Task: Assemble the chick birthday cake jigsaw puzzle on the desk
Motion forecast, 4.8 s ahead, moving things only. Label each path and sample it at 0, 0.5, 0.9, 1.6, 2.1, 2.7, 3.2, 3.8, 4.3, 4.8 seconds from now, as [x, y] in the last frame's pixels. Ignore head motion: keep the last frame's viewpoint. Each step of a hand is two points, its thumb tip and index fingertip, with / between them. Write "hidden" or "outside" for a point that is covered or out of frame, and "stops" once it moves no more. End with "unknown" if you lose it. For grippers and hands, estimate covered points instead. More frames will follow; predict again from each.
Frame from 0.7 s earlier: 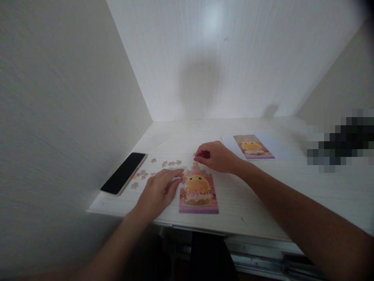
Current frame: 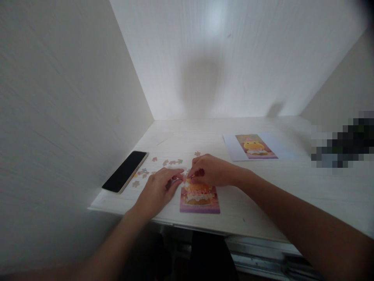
partly assembled chick jigsaw puzzle: [200, 194] [200, 194] [200, 194] [200, 194] [202, 192] [196, 196] [200, 198] [200, 200] [195, 202] [192, 204]
small pink puzzle piece: [186, 178] [186, 177] [185, 176] [187, 170] hidden hidden hidden hidden hidden hidden
left hand: [180, 181]/[184, 173] [180, 181]/[185, 171] [180, 178]/[186, 170] [186, 170]/[182, 162] [204, 194]/[208, 178] [209, 201]/[206, 184] [209, 201]/[204, 183] [207, 202]/[203, 185] [202, 201]/[201, 191] [197, 201]/[198, 194]
right hand: [194, 179]/[188, 180] [194, 180]/[189, 182] [194, 181]/[189, 180] [194, 159]/[193, 158] [219, 177]/[217, 176] [208, 187]/[209, 177] [208, 189]/[209, 182] [204, 189]/[205, 182] [211, 188]/[209, 185] [209, 181]/[207, 181]

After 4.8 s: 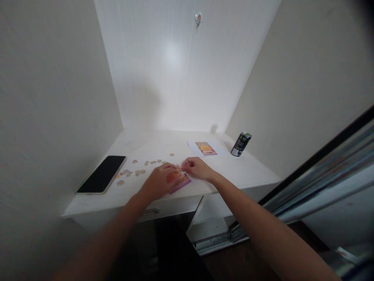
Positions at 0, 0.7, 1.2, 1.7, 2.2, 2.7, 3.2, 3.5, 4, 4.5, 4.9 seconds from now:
partly assembled chick jigsaw puzzle: [178, 180] [176, 175] [177, 176] [177, 176] [177, 176] [177, 176] [179, 175] [183, 171] [179, 173] [176, 174] [176, 174]
pink edge puzzle piece: hidden hidden hidden hidden hidden hidden hidden [198, 165] [193, 172] [189, 177] [181, 168]
left hand: [181, 177]/[180, 175] [160, 172]/[161, 170] [165, 175]/[165, 174] [164, 175]/[163, 174] [165, 175]/[167, 174] [164, 175]/[167, 174] [164, 175]/[166, 173] [178, 182]/[179, 168] stops
right hand: [184, 169]/[182, 170] [172, 176]/[167, 173] [175, 180]/[169, 173] [175, 180]/[168, 172] [175, 180]/[168, 172] [175, 180]/[168, 172] [177, 168]/[172, 164] [197, 165]/[196, 161] [195, 172]/[194, 170] [192, 175]/[190, 175] [185, 168]/[184, 170]

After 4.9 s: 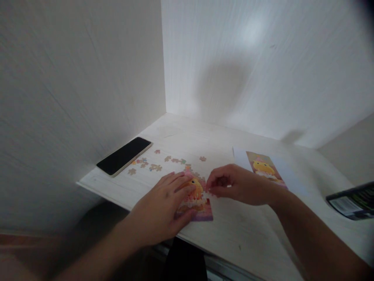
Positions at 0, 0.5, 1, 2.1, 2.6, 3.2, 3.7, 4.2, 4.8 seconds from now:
yellow and pink puzzle piece: [135, 162] [135, 162] [135, 162] hidden hidden [145, 155] [174, 187] stops
left hand: [195, 214]/[200, 188] [195, 213]/[198, 189] [195, 213]/[196, 190] [192, 212]/[195, 190] [134, 166]/[144, 169] [144, 161]/[144, 164] [176, 190]/[174, 194] [174, 196]/[173, 198] [178, 211]/[179, 198]
right hand: [213, 193]/[210, 195] [204, 191]/[208, 194] [204, 192]/[208, 194] [202, 190]/[213, 189] [199, 173]/[203, 175] [201, 177]/[201, 177] [194, 205]/[189, 189] [193, 205]/[188, 189] [191, 206]/[185, 193]

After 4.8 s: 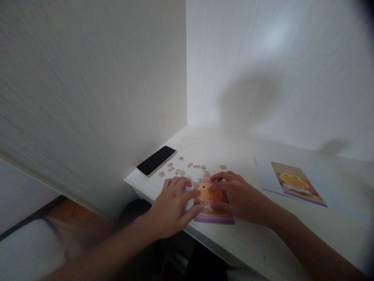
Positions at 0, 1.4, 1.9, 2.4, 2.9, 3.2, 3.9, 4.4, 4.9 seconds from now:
pinkish brown puzzle piece: [161, 174] [169, 179] [212, 179] [230, 169] [228, 175] [221, 174] [219, 180] [219, 183] [220, 184]
left hand: [202, 209]/[202, 199] [166, 185]/[170, 186] [210, 176]/[207, 177] [218, 202]/[217, 188] [207, 210]/[205, 183] [207, 214]/[208, 187] [207, 214]/[208, 187] [206, 210]/[206, 185] [202, 203]/[205, 180]
right hand: [213, 207]/[207, 195] [239, 170]/[231, 164] [220, 186]/[216, 179] [230, 171]/[232, 172] [232, 177]/[228, 175] [226, 177]/[219, 177] [223, 181]/[219, 182] [222, 182]/[218, 183] [223, 175]/[216, 169]

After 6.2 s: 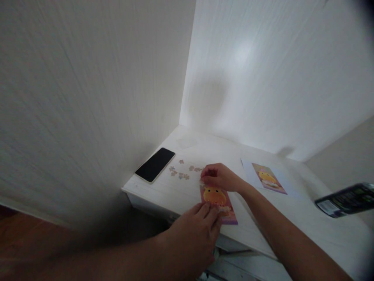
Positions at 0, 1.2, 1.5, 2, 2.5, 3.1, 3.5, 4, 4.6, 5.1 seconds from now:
tan puzzle piece: [172, 169] [172, 169] [172, 169] [172, 169] [176, 167] [181, 165] [184, 164] [196, 168] [200, 170] [199, 170]
tan puzzle piece: [196, 169] [196, 169] [196, 169] [196, 169] [197, 171] [198, 172] [207, 159] [200, 168] [201, 170] [201, 171]
left hand: [221, 259]/[224, 220] [215, 248]/[222, 218] [216, 246]/[223, 218] [218, 248]/[222, 217] [195, 172]/[198, 171] [180, 162]/[183, 163] [181, 164]/[183, 165] [196, 170]/[196, 171] [201, 173]/[201, 171] [198, 173]/[198, 171]
right hand: [202, 180]/[202, 179] [201, 181]/[200, 180] [200, 182]/[199, 183] [200, 184]/[199, 183] [202, 169]/[198, 166] [201, 173]/[197, 173] [208, 160]/[206, 160] [201, 169]/[199, 167] [201, 172]/[200, 171] [201, 171]/[200, 171]

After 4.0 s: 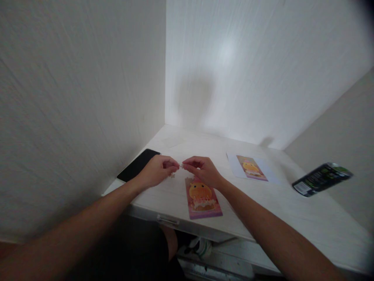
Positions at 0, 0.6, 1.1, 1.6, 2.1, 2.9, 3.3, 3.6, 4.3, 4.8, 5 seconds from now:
tan puzzle piece: [178, 166] [182, 168] [181, 169] [180, 169] [181, 170] [165, 152] [163, 156] [164, 159] [193, 169] stops
tan puzzle piece: [182, 165] [184, 168] [183, 169] [183, 169] [184, 170] [169, 151] [167, 155] [168, 158] [196, 168] stops
left hand: [179, 169]/[180, 169] [184, 171]/[185, 169] [181, 171]/[182, 169] [182, 171]/[182, 168] [184, 172]/[182, 170] [165, 153]/[165, 150] [165, 157]/[165, 154] [166, 159]/[165, 157] [192, 170]/[192, 170] stops
right hand: [184, 167]/[182, 165] [184, 169]/[183, 169] [185, 169]/[183, 169] [186, 170]/[183, 169] [185, 171]/[183, 170] [190, 167]/[186, 162] [175, 177]/[171, 173] [175, 177]/[171, 174] [200, 168]/[199, 165] stops

